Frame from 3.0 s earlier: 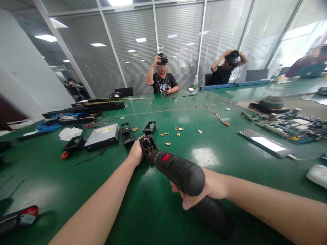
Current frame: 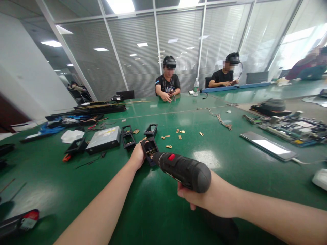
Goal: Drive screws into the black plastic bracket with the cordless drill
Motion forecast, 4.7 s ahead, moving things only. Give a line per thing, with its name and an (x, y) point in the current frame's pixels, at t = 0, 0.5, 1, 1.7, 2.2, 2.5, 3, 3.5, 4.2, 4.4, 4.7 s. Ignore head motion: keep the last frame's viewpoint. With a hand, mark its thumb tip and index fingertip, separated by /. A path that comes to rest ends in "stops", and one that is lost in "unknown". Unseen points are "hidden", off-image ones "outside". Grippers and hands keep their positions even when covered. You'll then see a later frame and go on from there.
right hand: (178, 196)/(173, 171) (176, 197)/(171, 172) (176, 204)/(171, 175) (178, 210)/(181, 194) (178, 211)/(183, 196) (178, 211)/(179, 194) (179, 209)/(176, 190) (179, 207)/(177, 189) stops

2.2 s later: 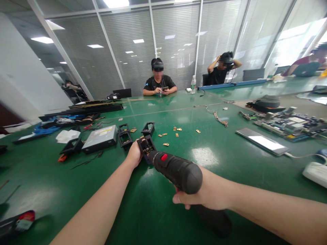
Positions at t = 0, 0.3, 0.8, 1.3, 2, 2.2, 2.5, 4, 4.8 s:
right hand: (173, 207)/(178, 192) (174, 207)/(175, 190) (174, 205)/(172, 186) stops

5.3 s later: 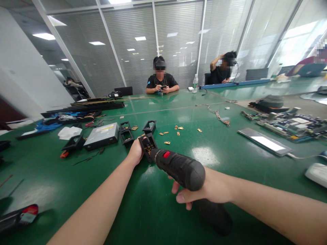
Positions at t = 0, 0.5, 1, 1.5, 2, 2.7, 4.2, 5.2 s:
right hand: (177, 208)/(171, 186) (184, 217)/(172, 189) (184, 215)/(180, 191) (183, 213)/(179, 192) (184, 214)/(178, 192) (182, 218)/(177, 196) (183, 217)/(177, 194) (182, 217)/(177, 197)

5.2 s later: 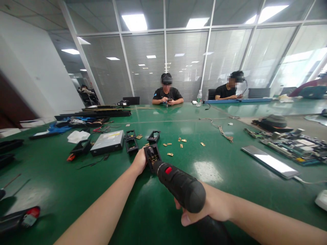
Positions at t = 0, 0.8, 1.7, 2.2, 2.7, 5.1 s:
black cordless drill with red switch: (183, 189) (185, 185) (186, 185) (187, 185) (188, 183) (187, 186)

